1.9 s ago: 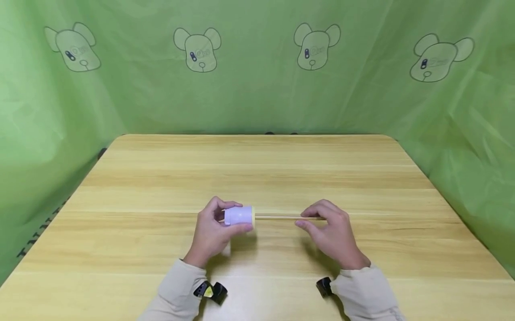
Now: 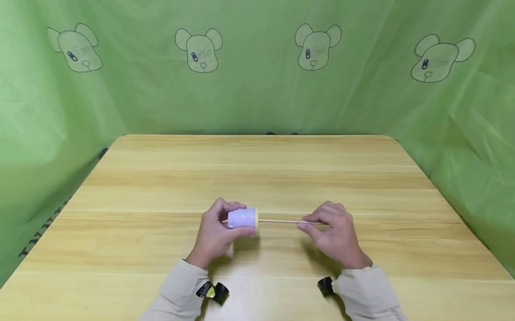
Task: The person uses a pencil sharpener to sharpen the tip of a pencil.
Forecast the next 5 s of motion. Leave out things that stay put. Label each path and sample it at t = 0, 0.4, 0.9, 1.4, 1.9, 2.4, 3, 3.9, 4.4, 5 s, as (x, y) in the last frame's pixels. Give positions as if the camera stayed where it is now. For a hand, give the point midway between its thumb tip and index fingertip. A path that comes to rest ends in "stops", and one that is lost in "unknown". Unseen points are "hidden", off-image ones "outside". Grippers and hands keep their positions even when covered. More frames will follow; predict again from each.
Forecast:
right hand: (313, 225) (314, 226) (311, 222) (308, 220) (314, 222) (309, 216) (306, 224) (307, 217) (307, 219) (306, 221)

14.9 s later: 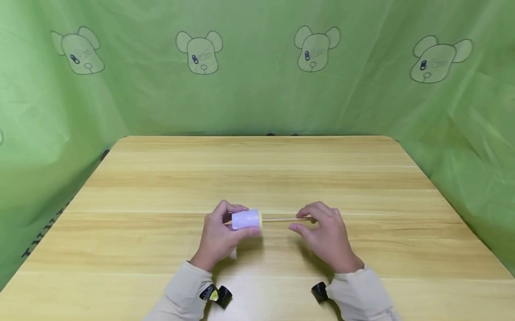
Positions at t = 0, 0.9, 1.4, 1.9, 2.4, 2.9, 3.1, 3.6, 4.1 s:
thin yellow pencil: (286, 219) (286, 224) (287, 221) (288, 229) stops

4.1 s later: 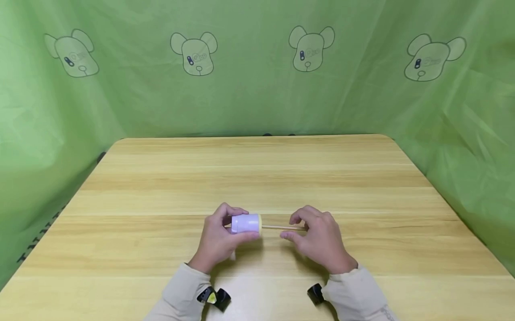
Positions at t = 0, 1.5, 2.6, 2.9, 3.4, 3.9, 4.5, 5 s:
purple pencil sharpener with yellow lid: (246, 224) (244, 227) (245, 231) (245, 232) (242, 230) (234, 223) (232, 218) (230, 215)
thin yellow pencil: (285, 227) (280, 231) (282, 233) (283, 233) (290, 231) (299, 228) (306, 222) (307, 221)
left hand: (264, 225) (266, 228) (268, 232) (268, 233) (264, 230) (258, 222) (254, 218) (251, 213)
right hand: (298, 230) (291, 232) (296, 234) (297, 235) (302, 232) (308, 229) (313, 220) (314, 218)

